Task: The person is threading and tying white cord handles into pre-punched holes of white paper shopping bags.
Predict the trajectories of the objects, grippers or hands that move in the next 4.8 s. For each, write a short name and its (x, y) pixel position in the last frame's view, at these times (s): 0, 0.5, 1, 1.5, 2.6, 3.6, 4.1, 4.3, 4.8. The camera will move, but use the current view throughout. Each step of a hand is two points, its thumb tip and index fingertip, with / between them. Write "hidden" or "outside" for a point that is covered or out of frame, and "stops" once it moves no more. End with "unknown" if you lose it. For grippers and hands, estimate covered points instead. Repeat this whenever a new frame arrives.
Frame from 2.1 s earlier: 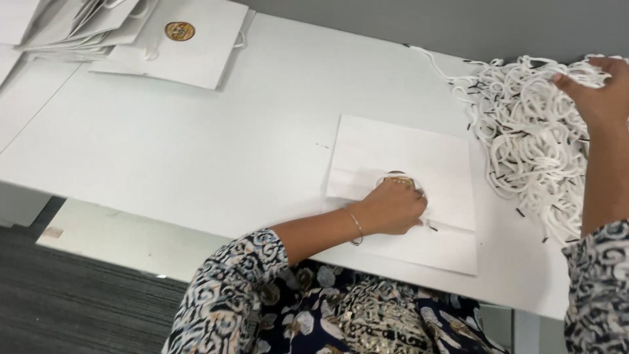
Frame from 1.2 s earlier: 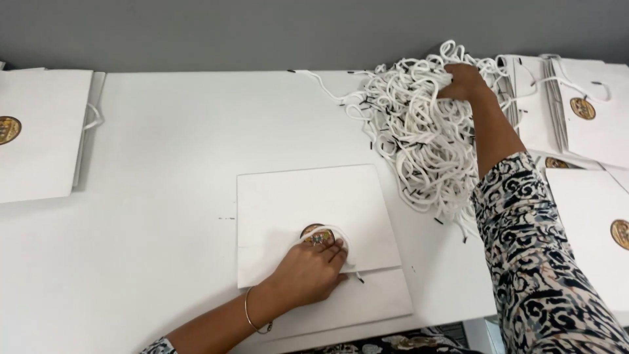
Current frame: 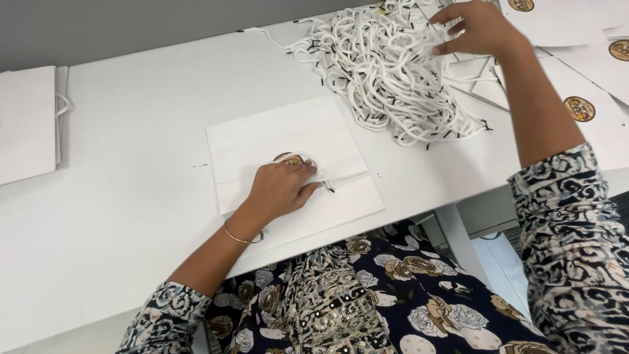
white paper bag with round logo: (293, 169) (289, 176) (295, 176) (296, 178) (296, 178) (305, 172) stops
white cord handle with black tips: (307, 157) (296, 167) (302, 167) (314, 181) (314, 181) (314, 181) (311, 174) (312, 160) (317, 135)
white cord handle with black tips: hidden hidden (437, 54) (454, 16) (291, 120) hidden hidden hidden hidden
left hand: (318, 185)/(312, 171) (312, 177)/(309, 170) (310, 196)/(311, 173) (324, 165)/(321, 148) (286, 107)/(306, 119) (323, 189)/(300, 133) (324, 178)/(297, 131) (324, 180)/(296, 128) (324, 176)/(296, 123)
right hand: (435, 53)/(435, 21) (499, 38)/(514, 33) (442, 60)/(443, 44) outside (290, 136)/(290, 127) (342, 144)/(331, 145) (336, 170)/(346, 164) (332, 149)/(343, 153) (340, 110)/(347, 120)

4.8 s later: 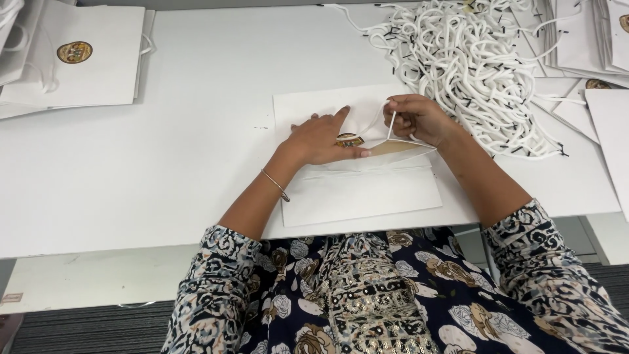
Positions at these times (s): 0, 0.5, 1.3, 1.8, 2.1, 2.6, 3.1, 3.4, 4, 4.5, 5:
white paper bag with round logo: (356, 157) (357, 158) (356, 178) (359, 175) (359, 176) (360, 177) (356, 167) (360, 160) (360, 154) stops
white cord handle with black tips: hidden hidden (413, 106) (384, 130) (406, 160) (352, 200) (351, 168) (355, 162) (354, 158) stops
left hand: (366, 164)/(344, 110) (331, 165)/(341, 121) (330, 143)/(340, 134) (326, 141)/(336, 131) (324, 141)/(334, 132) (323, 140)/(333, 134) (316, 127)/(321, 120) (315, 121)/(323, 118) (317, 139)/(319, 121) stops
right hand: (391, 103)/(396, 113) (383, 114)/(394, 121) (401, 72)/(391, 69) (377, 119)/(373, 122) (415, 173)/(405, 176) (340, 170)/(332, 171) (335, 141)/(329, 136) (336, 131)/(335, 128) (332, 127)/(336, 121) (334, 123)/(334, 119) (329, 126)/(335, 123)

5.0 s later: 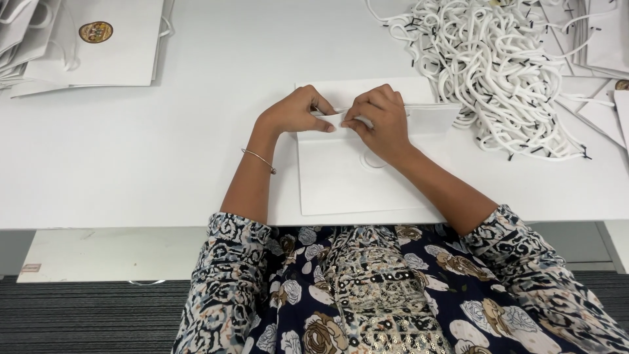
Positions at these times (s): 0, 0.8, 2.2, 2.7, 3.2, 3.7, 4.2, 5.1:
white paper bag with round logo: (374, 149) (371, 141) (370, 143) (377, 143) (375, 127) (372, 128) (371, 122) (359, 138)
white cord handle with black tips: (365, 155) (358, 132) (371, 159) (414, 82) (399, 150) (368, 152) (387, 127) (375, 136)
left hand: (330, 131)/(334, 118) (342, 130)/(346, 125) (367, 123)/(378, 89) (382, 113)/(380, 89) (395, 150)/(377, 79) (372, 112)/(378, 81) (375, 99)/(384, 82) (375, 98)/(362, 99)
right hand: (342, 123)/(349, 119) (341, 134)/(357, 130) (363, 109)/(368, 109) (424, 64)/(417, 87) (411, 89)/(409, 90) (392, 173)/(385, 164) (412, 103)/(412, 96) (400, 99)/(407, 93)

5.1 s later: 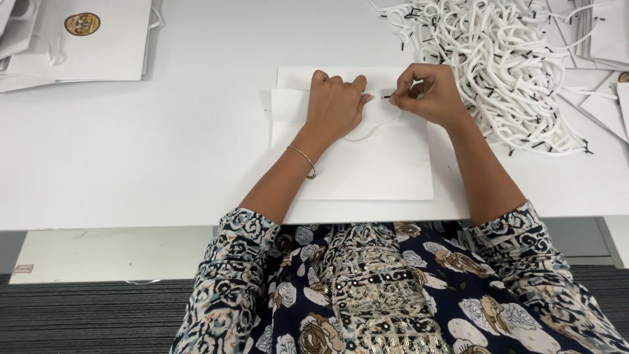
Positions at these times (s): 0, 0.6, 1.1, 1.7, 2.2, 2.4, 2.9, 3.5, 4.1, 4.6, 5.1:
white paper bag with round logo: (354, 136) (357, 142) (359, 144) (360, 143) (358, 143) (358, 143) (357, 143) (358, 143) (354, 102) (351, 76) (261, 66)
white cord handle with black tips: hidden hidden hidden hidden hidden hidden hidden hidden (367, 72) (355, 58) (251, 52)
white cord handle with black tips: (370, 134) (372, 141) (372, 143) (373, 143) (373, 142) (372, 140) (372, 140) (384, 139) hidden hidden hidden
left hand: (370, 96)/(356, 97) (374, 116)/(364, 97) (374, 117)/(363, 100) (374, 118)/(363, 104) (374, 119)/(365, 111) (373, 120)/(364, 111) (374, 121)/(363, 112) (375, 120)/(363, 110) (366, 89)/(347, 72) (299, 77)/(290, 68) (327, 78)/(290, 40)
right hand: (394, 98)/(401, 91) (384, 111)/(382, 103) (384, 111)/(384, 99) (380, 108)/(389, 90) (382, 110)/(381, 97) (385, 102)/(385, 95) (384, 120)/(390, 110) (403, 121)/(404, 122) (403, 89)/(405, 81) (415, 73)/(418, 65) (369, 105)/(380, 70)

